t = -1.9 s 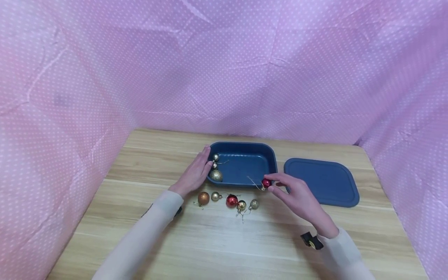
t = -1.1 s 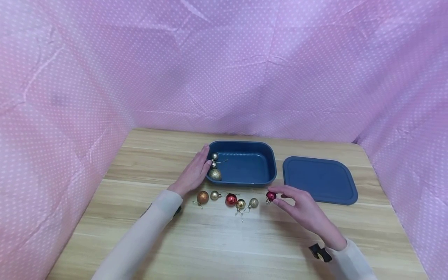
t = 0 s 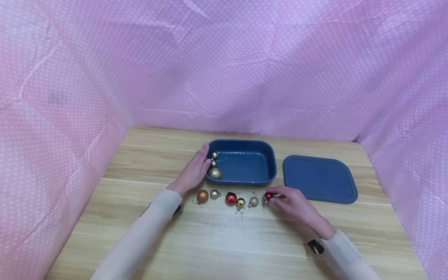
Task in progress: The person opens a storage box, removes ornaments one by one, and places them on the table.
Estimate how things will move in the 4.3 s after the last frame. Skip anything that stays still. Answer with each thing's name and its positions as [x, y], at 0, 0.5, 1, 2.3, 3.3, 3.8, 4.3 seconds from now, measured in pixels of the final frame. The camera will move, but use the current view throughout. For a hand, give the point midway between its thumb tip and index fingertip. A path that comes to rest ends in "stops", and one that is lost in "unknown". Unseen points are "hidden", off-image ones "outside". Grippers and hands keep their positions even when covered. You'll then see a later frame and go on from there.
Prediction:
right hand: [269, 198] [266, 201] [264, 201] [238, 175] [216, 170] [211, 170] [210, 172]

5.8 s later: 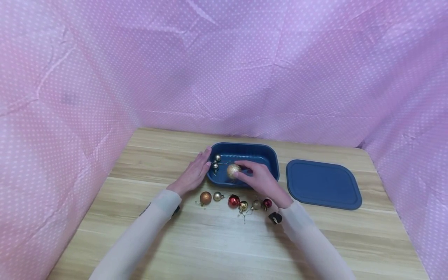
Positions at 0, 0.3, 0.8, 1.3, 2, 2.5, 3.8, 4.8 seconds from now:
large glittery gold ornament: [234, 171] [239, 173] [249, 174] [265, 184] [283, 197] [280, 202] [281, 206] [281, 206]
right hand: [232, 170] [237, 170] [249, 173] [265, 183] [284, 193] [282, 199] [283, 175] [279, 166]

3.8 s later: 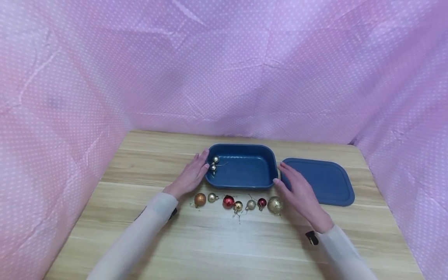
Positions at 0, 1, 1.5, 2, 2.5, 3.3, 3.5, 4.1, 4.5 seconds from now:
small pale gold ornament: [216, 159] hidden hidden hidden hidden [229, 158] [230, 159] [234, 159] [234, 159]
left hand: [205, 158] [216, 151] [228, 156] [227, 152] [226, 146] [232, 157] [230, 159] [231, 160] [234, 162]
right hand: [276, 175] [272, 166] unknown

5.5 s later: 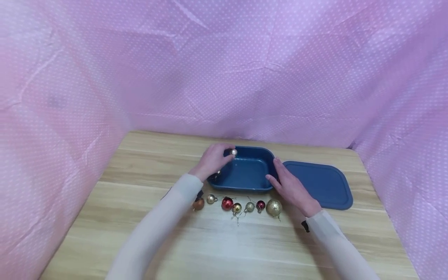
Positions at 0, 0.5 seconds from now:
small pale gold ornament: [234, 152] [215, 156]
left hand: [234, 153] [216, 156]

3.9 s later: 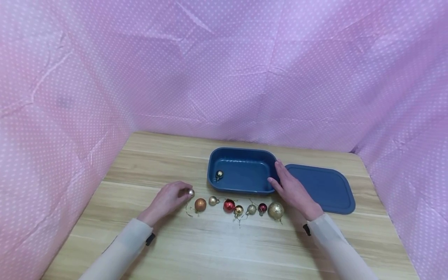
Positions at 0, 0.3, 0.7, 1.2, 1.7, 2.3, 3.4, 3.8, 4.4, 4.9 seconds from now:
small shiny gold ornament: [219, 174] [219, 174] [219, 174] [219, 174] [219, 174] hidden [229, 178] stops
left hand: [188, 195] [188, 192] [194, 182] [211, 174] [225, 169] [235, 170] [236, 178] [232, 178] [226, 184] [229, 183]

